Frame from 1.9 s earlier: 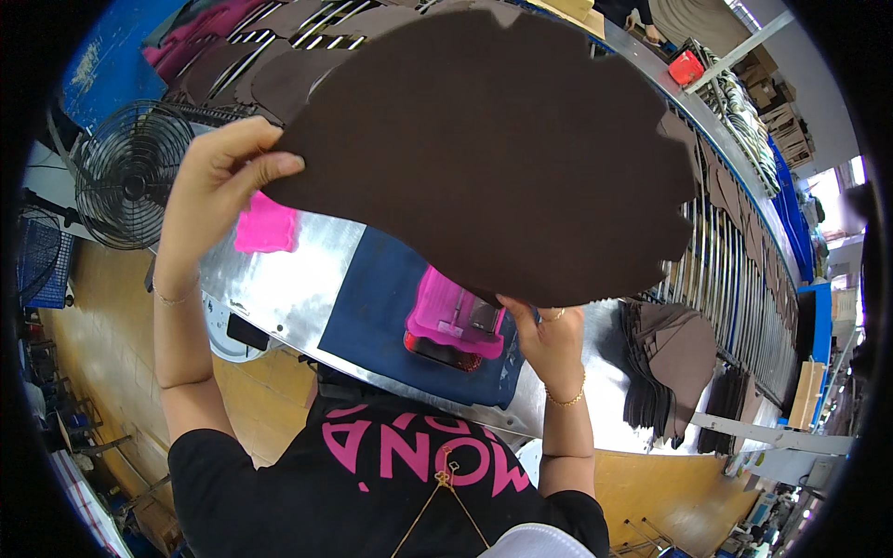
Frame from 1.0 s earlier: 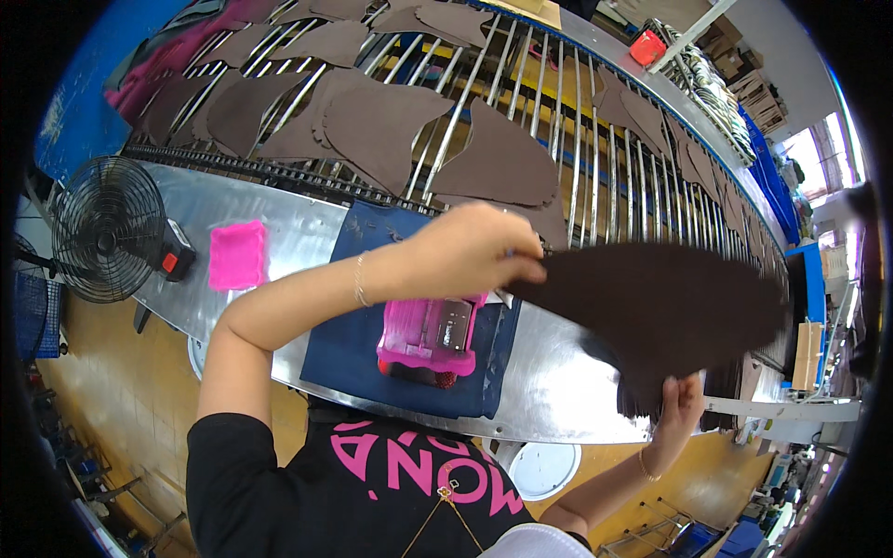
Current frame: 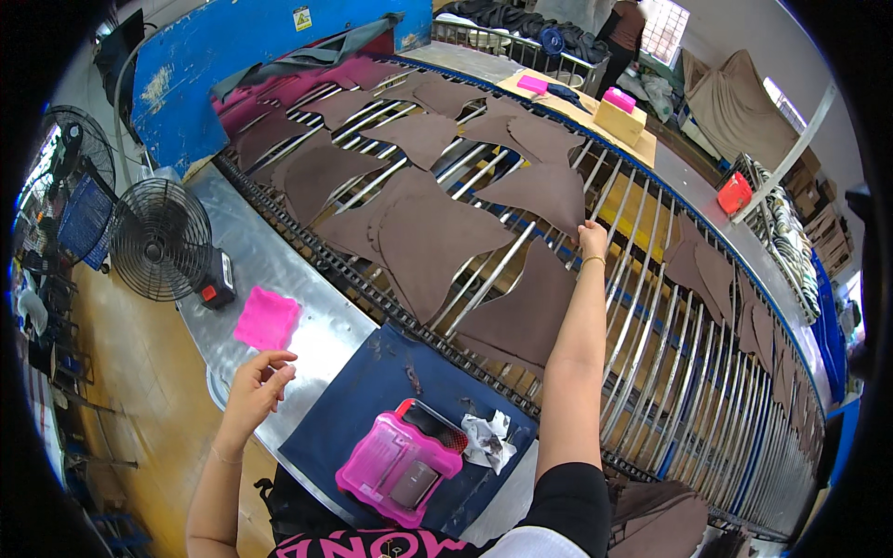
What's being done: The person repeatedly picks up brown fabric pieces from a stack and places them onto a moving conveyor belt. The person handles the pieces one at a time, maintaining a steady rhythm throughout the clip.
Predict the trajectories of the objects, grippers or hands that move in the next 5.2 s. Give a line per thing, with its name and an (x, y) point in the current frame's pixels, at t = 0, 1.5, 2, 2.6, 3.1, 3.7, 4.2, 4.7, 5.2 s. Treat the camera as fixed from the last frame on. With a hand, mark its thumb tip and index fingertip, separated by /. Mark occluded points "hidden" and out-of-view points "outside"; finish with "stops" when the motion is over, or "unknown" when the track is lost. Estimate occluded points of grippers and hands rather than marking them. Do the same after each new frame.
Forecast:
brown fabric piece: (541, 193) (504, 190) stops
brown fabric piece: (667, 523) (664, 528) (599, 311) (421, 317) (500, 507) (610, 538) (630, 385) (531, 284) (510, 270)
left hand: (285, 375)/(288, 366) (375, 362)/(387, 360) (442, 391)/(455, 372) (231, 337)/(235, 330) (360, 440)/(365, 435) (573, 529)/(638, 482) (558, 369)/(562, 362) (491, 281)/(488, 274) (476, 291)/(464, 280)
right hand: (566, 222)/(568, 218) outside (684, 516)/(701, 497) (422, 473)/(428, 465) (514, 539)/(515, 535) outside (732, 544)/(762, 528) outside outside

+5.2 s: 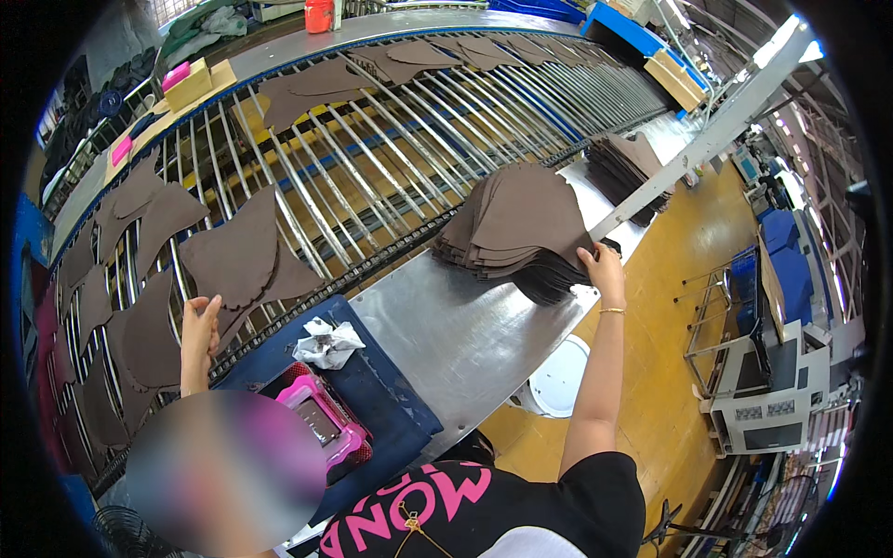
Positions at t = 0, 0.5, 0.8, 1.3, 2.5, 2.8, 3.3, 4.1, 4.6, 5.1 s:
brown fabric piece: (533, 212) (531, 207) (470, 137) (212, 308) (404, 225) (256, 225) (242, 257) hidden hidden (207, 289)
brown fabric piece: hidden hidden hidden (514, 225) (514, 225) (514, 225) (516, 217) (254, 216) (232, 355) (410, 387)
left hand: (213, 297)/(206, 302) (228, 313)/(220, 298) (263, 310)/(246, 271) (131, 479)/(123, 465) (294, 222)/(293, 218) (206, 248)/(211, 256) (203, 288)/(205, 292) (179, 375)/(176, 348) (193, 493)/(193, 494) (325, 414)/(320, 404)
right hand: (578, 250)/(594, 245) (585, 233)/(590, 228) (573, 217)/(565, 204) (309, 403)/(305, 393) (557, 221)/(555, 207) (582, 245)/(599, 240) (573, 242)/(597, 237) (387, 313)/(389, 284) (346, 392)/(339, 384) (519, 305)/(526, 308)

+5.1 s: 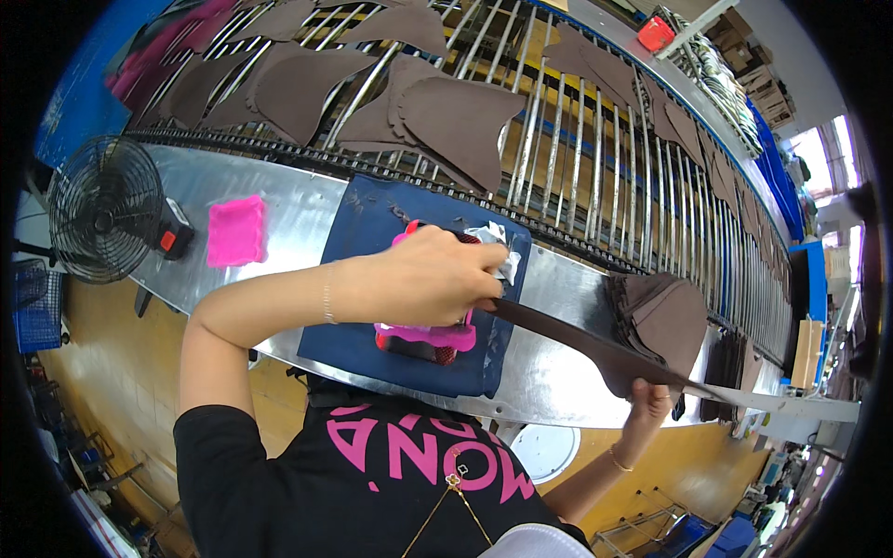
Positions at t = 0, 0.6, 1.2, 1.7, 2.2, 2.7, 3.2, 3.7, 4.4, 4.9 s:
brown fabric piece: (607, 356) (551, 49) (506, 66) (495, 58) stops
brown fabric piece: (673, 324) (673, 324) (673, 324) (673, 324) (667, 323) (707, 183) (470, 129) (496, 283) (582, 171) (529, 171)
left hand: (476, 300)/(484, 290) (341, 197)/(344, 178) (291, 233)/(289, 224) (347, 196)/(353, 185) (371, 208)/(379, 197) (474, 193)/(477, 133) (220, 167)/(229, 141) (359, 251)/(361, 241) (444, 187)/(450, 162) (351, 191)/(354, 167)
right hand: (634, 377)/(634, 384) (589, 108)/(589, 100) (557, 97)/(566, 94) (673, 261)/(683, 258) (677, 387)/(686, 390) (739, 326)/(748, 309) (485, 280)/(494, 266) (542, 327)/(545, 319) (637, 239)/(637, 230) (623, 231)/(637, 225)

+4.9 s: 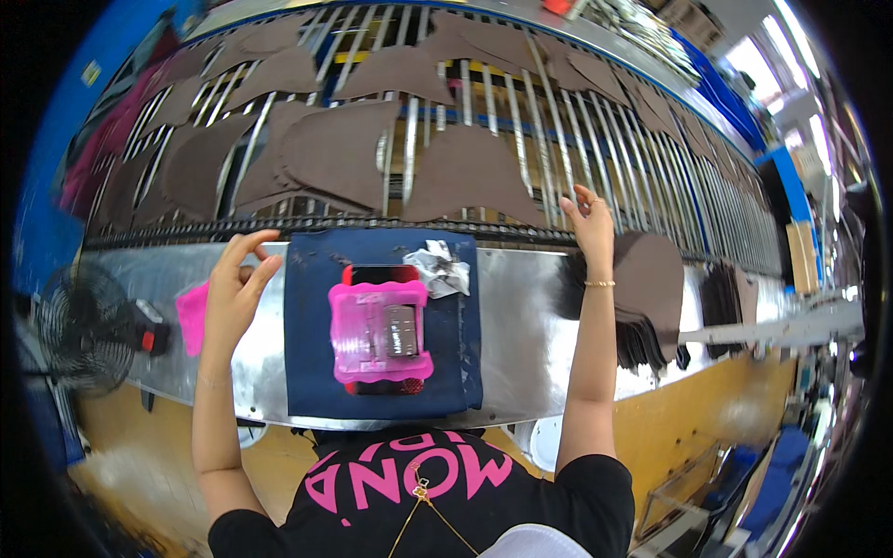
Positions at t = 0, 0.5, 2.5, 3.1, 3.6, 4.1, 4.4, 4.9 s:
brown fabric piece: (649, 283) (650, 281) (516, 140) (363, 261) (575, 352) (547, 150) (426, 145) (413, 161)
left hand: (277, 261)/(274, 237) (317, 256)/(320, 231) (371, 226)/(375, 196) (222, 315)/(223, 316) (431, 334)/(429, 330) (390, 79)/(370, 40) (240, 186)/(227, 160) (249, 220)/(237, 189)
right hand: (567, 203)/(581, 192) (669, 337)/(675, 342) (648, 269)/(642, 260) (462, 317)/(464, 310) (611, 381)/(614, 374) (615, 199)/(628, 197) (469, 181)/(475, 169) (609, 237)/(610, 234)

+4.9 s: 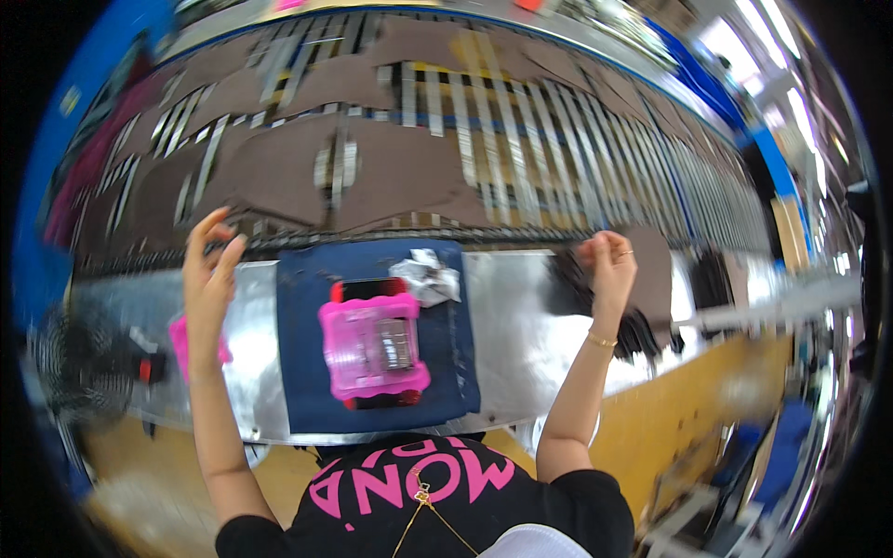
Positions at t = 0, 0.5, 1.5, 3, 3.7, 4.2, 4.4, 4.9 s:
brown fabric piece: (647, 276) (636, 276) (310, 210) (583, 233) (393, 145) (362, 153) stops
left hand: (240, 242)/(225, 211) (268, 236)/(260, 205) (183, 260)/(183, 225) (530, 132)/(526, 127) (305, 133)/(303, 76) (267, 214)/(252, 160) (298, 217)/(284, 167) (322, 249)/(307, 187)
right hand: (598, 235)/(598, 233) (661, 319)/(672, 328) (451, 296)/(479, 297) (690, 276)/(723, 262) (422, 161)/(423, 157) (549, 211)/(564, 213) (660, 314)/(670, 324) (668, 325)/(683, 323)

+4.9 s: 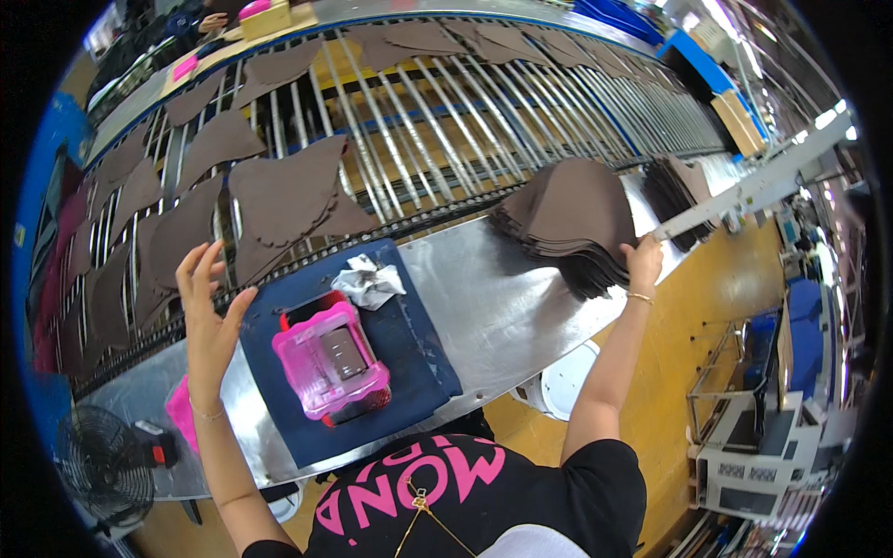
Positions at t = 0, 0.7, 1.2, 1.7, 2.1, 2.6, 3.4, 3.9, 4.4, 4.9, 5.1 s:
brown fabric piece: (583, 206) (245, 220) (263, 318) (521, 281) (483, 177) (292, 186) (262, 211) stops
brown fabric piece: hidden (518, 256) (518, 256) (518, 256) (518, 256) (576, 206) (543, 144) (271, 188) (343, 296) (487, 236) (423, 146)
left hand: (253, 291)/(221, 242) (171, 321)/(165, 305) (186, 399)/(180, 390) (370, 346)/(366, 338) (420, 132)/(405, 115) (246, 202)/(249, 199) (320, 220)/(303, 184) (125, 377)/(125, 361) (230, 383)/(231, 388) (354, 314)/(350, 297) (292, 292)/(286, 274)
right hand: (629, 246)/(644, 239) (390, 290)/(393, 268) (392, 316)/(384, 316) (590, 273)/(592, 263) (645, 181)/(650, 157) (622, 249)/(637, 250) (653, 196)/(654, 185) (358, 314)/(361, 299) (428, 308)/(425, 303) (578, 240)/(575, 235) (534, 178)/(531, 164)

